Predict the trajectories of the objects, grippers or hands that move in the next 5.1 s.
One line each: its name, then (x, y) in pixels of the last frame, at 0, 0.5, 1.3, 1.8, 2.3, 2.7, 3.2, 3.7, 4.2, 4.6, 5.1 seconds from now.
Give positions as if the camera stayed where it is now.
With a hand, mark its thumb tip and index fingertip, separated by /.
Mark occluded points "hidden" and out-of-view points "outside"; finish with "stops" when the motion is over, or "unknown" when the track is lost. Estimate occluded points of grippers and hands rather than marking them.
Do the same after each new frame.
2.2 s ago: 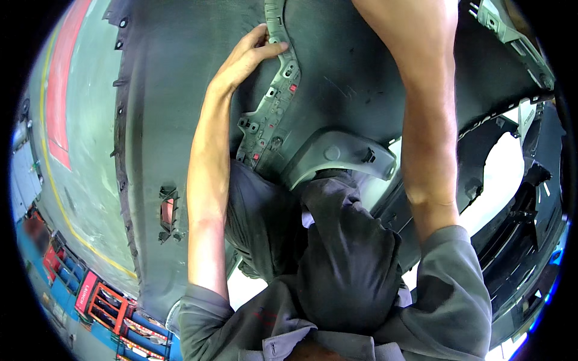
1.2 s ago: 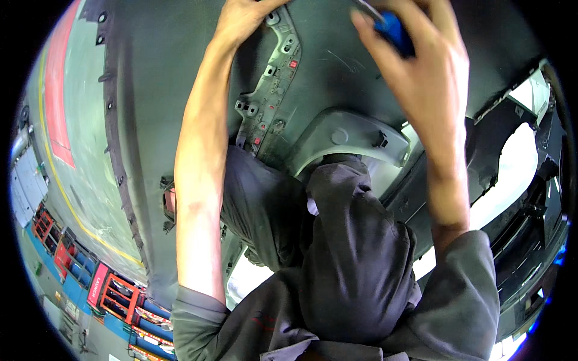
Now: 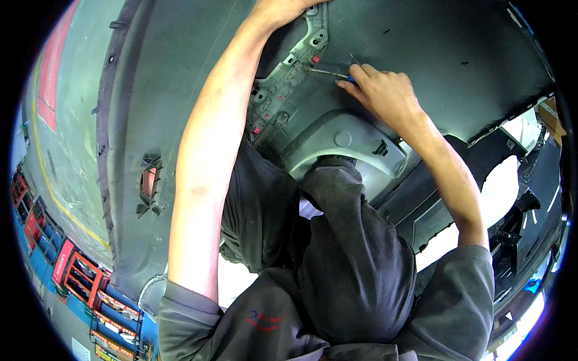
pale green and black car bumper: (271, 104) (266, 105) (268, 106) (274, 107) (272, 105) (264, 108) (265, 113) (271, 126) (272, 131) (275, 130) (264, 128)
blue-handled clip pry tool: (347, 78) (343, 77) (341, 77) (323, 80) (337, 93) (312, 70) (284, 48) (281, 63) (276, 69) (285, 74) (289, 32)
left hand: outside/(316, 5) outside/(311, 3) outside/(310, 1) outside outside/(316, 3) outside/(307, 13) outside outside/(304, 9) outside/(298, 15) outside/(300, 17) (248, 42)/(260, 68)
right hand: (344, 84)/(362, 79) (341, 83)/(357, 77) (336, 82)/(356, 82) (326, 83)/(346, 97) (332, 98)/(355, 101) (298, 53)/(295, 41) (293, 54)/(304, 43) (291, 63)/(297, 52) (290, 70)/(295, 68) (295, 73)/(300, 61) (297, 33)/(302, 24)

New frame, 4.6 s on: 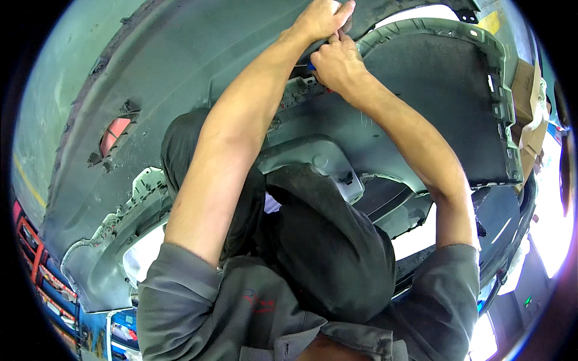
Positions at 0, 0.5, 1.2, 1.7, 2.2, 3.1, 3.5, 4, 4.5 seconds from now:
pale green and black car bumper: (282, 110) (270, 105) (267, 114) (279, 116) (314, 65) (437, 31) (448, 83) (432, 102) (462, 96)
blue-handled clip pry tool: (310, 66) (329, 35) (332, 50) (348, 71) (372, 105) (355, 84) hidden hidden hidden
left hand: (357, 7)/(343, 28) (293, 27)/(288, 52) (284, 23)/(286, 51) (293, 35)/(294, 63) (298, 36)/(304, 64) unknown
right hand: (319, 69)/(326, 61) (336, 39)/(341, 34) (342, 59)/(345, 47) (352, 73)/(357, 65) (380, 100)/(376, 78) (367, 85)/(370, 76) (350, 93)/(355, 80) (341, 83)/(343, 68) (358, 99)/(356, 85)

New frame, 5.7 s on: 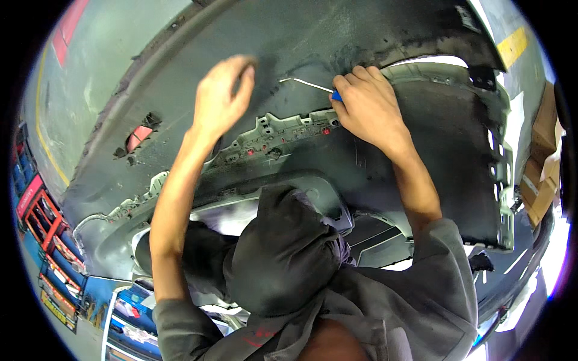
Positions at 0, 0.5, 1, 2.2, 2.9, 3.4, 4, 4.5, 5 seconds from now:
pale green and black car bumper: (266, 146) (266, 158) (269, 156) (280, 151) (275, 151) (275, 152) (273, 151) (275, 151) (270, 149)
blue-handled clip pry tool: (332, 92) (338, 77) (337, 74) (349, 93) (343, 158) (334, 156) (333, 154) (324, 153) (322, 149)
left hand: (257, 71)/(259, 62) (296, 125)/(306, 108) (282, 117)/(293, 103) (281, 115)/(295, 95) (282, 109)/(292, 101) (283, 108)/(293, 98) (285, 108)/(294, 100) (286, 110)/(292, 103) (277, 107)/(287, 103)
right hand: (340, 99)/(346, 90) (334, 83)/(348, 78) (331, 82)/(349, 76) (327, 110)/(348, 104) (341, 164)/(356, 171) (334, 162)/(345, 172) (329, 159)/(347, 167) (322, 161)/(330, 175) (318, 156)/(341, 164)

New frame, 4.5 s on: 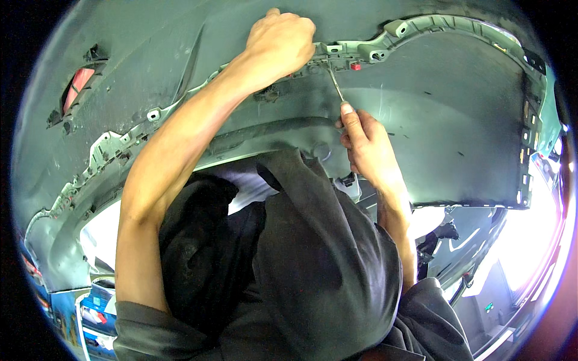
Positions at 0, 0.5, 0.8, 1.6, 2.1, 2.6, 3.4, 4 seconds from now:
pale green and black car bumper: (266, 95) (259, 93) (261, 93) (262, 93) (264, 93) (260, 93) (261, 107) (255, 98)
blue-handled clip pry tool: (342, 99) (349, 92) (337, 87) (331, 86) (318, 90) (329, 101) (334, 47) (342, 58)
left hand: (296, 41)/(299, 38) (281, 37)/(292, 37) (284, 33)/(282, 26) (285, 40)/(281, 31) (288, 38)/(278, 43) (285, 38)/(270, 46) (273, 59)/(277, 42) (267, 60)/(276, 43)
right hand: (345, 107)/(343, 129) (348, 98)/(365, 114) (333, 93)/(354, 101) (333, 93)/(355, 101) (321, 97)/(335, 119) (324, 103)/(344, 118) (344, 59)/(358, 56) (339, 64)/(362, 70)

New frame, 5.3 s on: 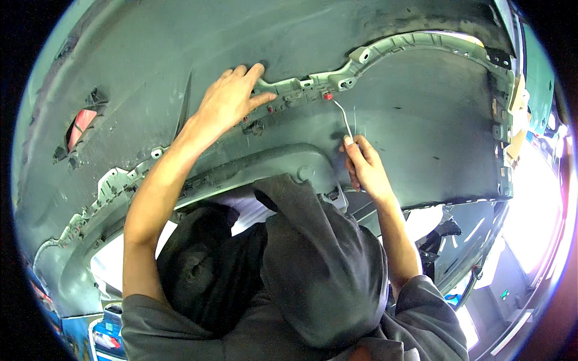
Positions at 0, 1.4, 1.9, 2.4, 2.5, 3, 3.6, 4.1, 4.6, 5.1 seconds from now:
pale green and black car bumper: (255, 126) (214, 67) (136, 132) (123, 152) (122, 150) (120, 16) (101, 15) (99, 12) (92, 31) (95, 29)
blue-handled clip pry tool: (350, 135) hidden hidden hidden hidden outside (258, 7) (248, 9) (252, 7) (240, 18)
left hand: (272, 98)/(256, 75) (246, 111)/(231, 85) (158, 185)/(144, 183) (139, 185)/(120, 198) (129, 184)/(110, 197) unknown
right hand: (346, 141)/(344, 153) (445, 128)/(435, 110) (467, 117)/(456, 98) (500, 77)/(495, 61) (501, 37)/(495, 25) unknown

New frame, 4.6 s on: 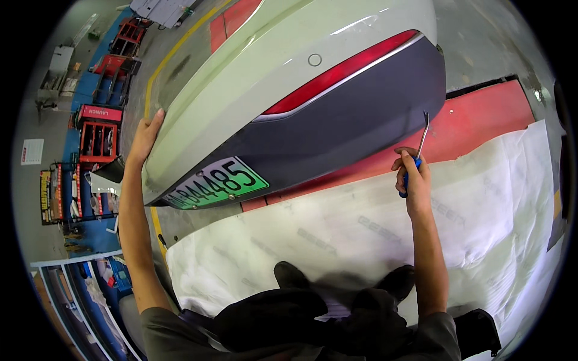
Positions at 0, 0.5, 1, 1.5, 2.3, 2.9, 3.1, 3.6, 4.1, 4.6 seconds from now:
pale green and black car bumper: (275, 113) (278, 113) (283, 107) (263, 91) (352, 117) (376, 245) (368, 246) (365, 241) (371, 240) (384, 239)
blue-handled clip pry tool: (418, 158) (407, 166) (401, 171) (387, 161) (375, 208) (425, 316) (429, 343) outside (473, 275) (476, 264)
left hand: (160, 110)/(160, 134) (162, 108)/(164, 131) (159, 112)/(162, 132) (153, 114)/(155, 124) (172, 179)/(172, 186) (255, 285)/(236, 276) (258, 289)/(248, 286) (273, 288)/(273, 287) (281, 291)/(280, 284) (448, 201)/(437, 179)
right hand: (405, 153)/(397, 152) (394, 166)/(387, 166) (387, 167)/(383, 172) (374, 163)/(370, 164) (369, 194)/(362, 196) (409, 316)/(416, 313) (413, 346)/(422, 337) outside (466, 288)/(476, 276) (469, 274)/(476, 263)

